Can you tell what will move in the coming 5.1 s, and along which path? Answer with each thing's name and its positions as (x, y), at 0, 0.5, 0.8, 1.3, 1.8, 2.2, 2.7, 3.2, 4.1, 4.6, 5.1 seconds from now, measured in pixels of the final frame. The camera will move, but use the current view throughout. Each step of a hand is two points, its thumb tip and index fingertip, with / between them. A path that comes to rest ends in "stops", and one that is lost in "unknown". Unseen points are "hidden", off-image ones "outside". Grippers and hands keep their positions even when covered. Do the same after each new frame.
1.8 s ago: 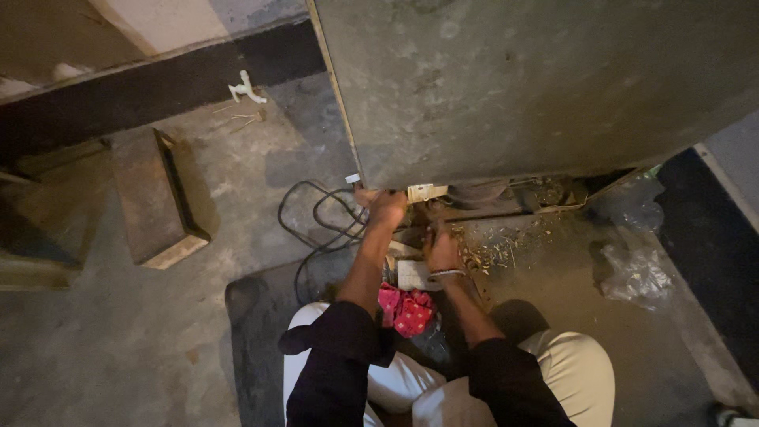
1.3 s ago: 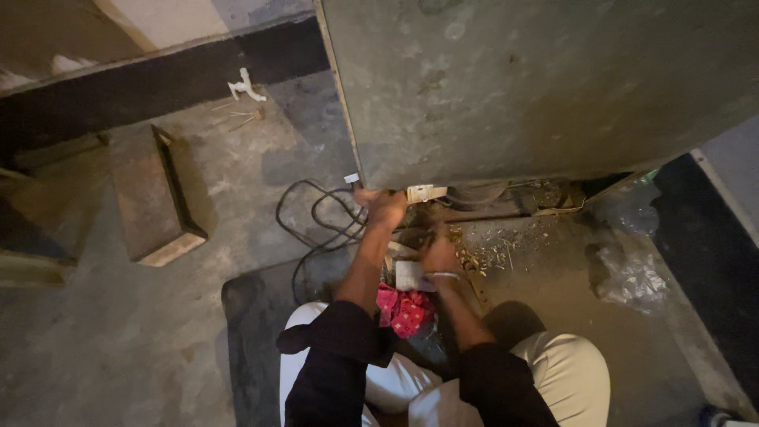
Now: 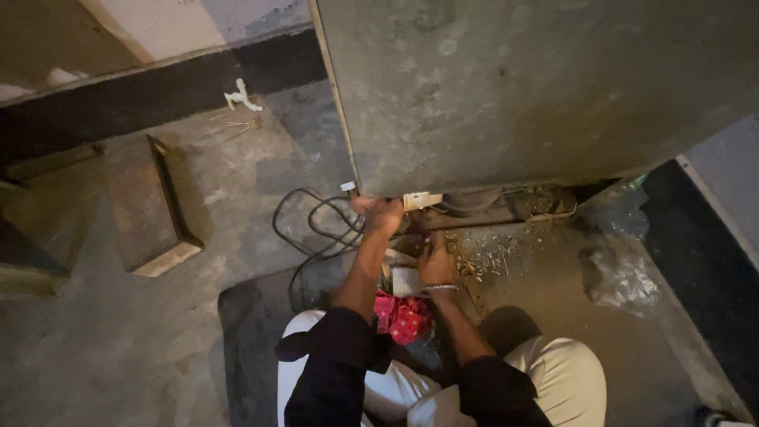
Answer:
red-handled screwdriver: (423, 237) (423, 234) (424, 234) (423, 238) (428, 250) (454, 246) (472, 228) (469, 225) (460, 223) (450, 227) (447, 229)
left hand: (396, 198)/(387, 197) (396, 202)/(385, 190) (396, 202)/(388, 194) (396, 199)/(386, 193) (395, 201)/(384, 190) (396, 200)/(380, 186) (391, 202)/(383, 198) (391, 205)/(374, 195) (390, 194)/(350, 190) (390, 208)/(353, 186) (360, 187)/(353, 179)
right hand: (425, 247)/(433, 234) (423, 237)/(427, 226) (423, 239)/(433, 223) (426, 246)/(431, 235) (428, 258)/(435, 249) (455, 252)/(462, 238) (481, 232)/(495, 221) (477, 226)/(491, 213) (464, 232)/(469, 229) (456, 232)/(462, 222) (454, 232)/(458, 222)

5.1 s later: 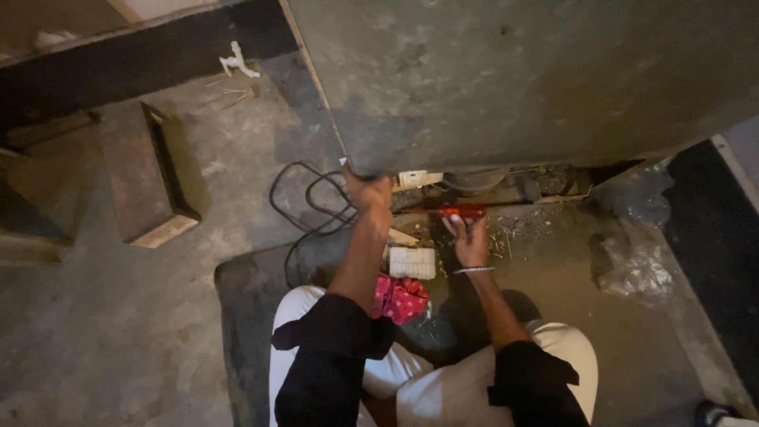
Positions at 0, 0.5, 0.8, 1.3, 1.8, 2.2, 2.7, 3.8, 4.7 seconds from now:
red-handled screwdriver: (451, 211) (444, 214) (434, 216) (435, 213) (431, 225) (430, 223) (416, 222) (412, 225) (411, 230)
left hand: (362, 164)/(355, 156) (349, 161)/(359, 148) (352, 159)/(363, 148) (394, 173)/(373, 153) (391, 173)/(366, 162) (354, 156)/(368, 147) (390, 172)/(369, 156) (392, 175)/(369, 156) (398, 175)/(356, 159)
right hand: (457, 215)/(463, 204) (449, 221)/(456, 212) (444, 225)/(449, 215) (438, 224)/(445, 209) (432, 234)/(435, 221) (431, 233)/(434, 218) (430, 239)/(432, 219) (421, 242)/(426, 220) (422, 247)/(423, 232)

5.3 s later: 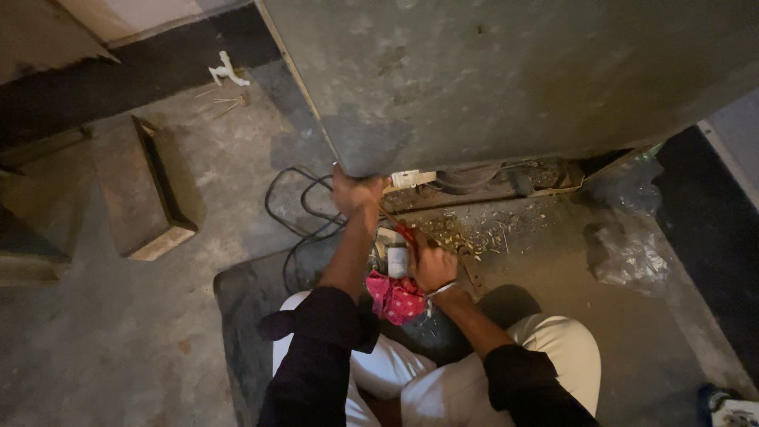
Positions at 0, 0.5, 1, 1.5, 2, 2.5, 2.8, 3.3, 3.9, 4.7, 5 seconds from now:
red-handled screwdriver: (402, 230) (410, 225) (424, 222) (413, 223) (416, 223) (406, 228) (412, 226) (406, 229) (419, 225) (417, 226) (427, 222)
right hand: (412, 250)/(418, 229) (423, 245)/(425, 229) (436, 240)/(437, 219) (421, 241)/(423, 225) (419, 235)/(424, 219) (412, 244)/(417, 228) (414, 245)/(423, 228) (413, 246)/(415, 228) (420, 236)/(425, 225) (421, 241)/(429, 229) (432, 235)/(434, 216)

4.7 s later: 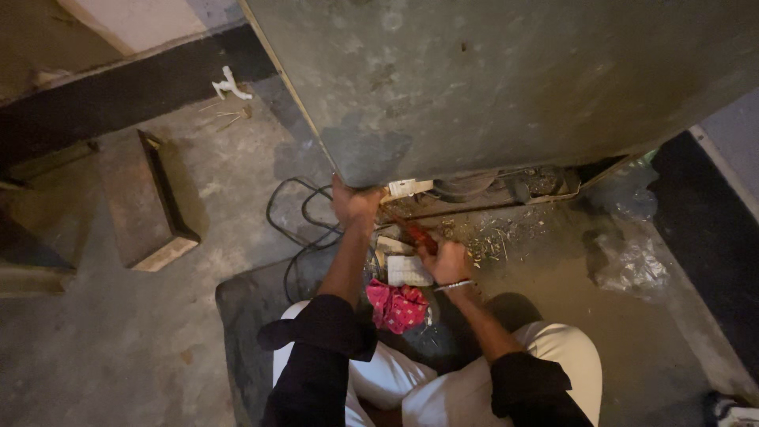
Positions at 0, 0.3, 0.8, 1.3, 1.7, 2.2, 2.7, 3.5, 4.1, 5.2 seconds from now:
right hand: (421, 248)/(428, 236) (432, 243)/(433, 223) (420, 239)/(417, 221) (423, 235)/(431, 222) (421, 235)/(429, 224) (416, 238)/(422, 225) (419, 242)/(421, 224) (430, 252)/(431, 237) (425, 243)/(421, 227) (424, 247)/(423, 226)

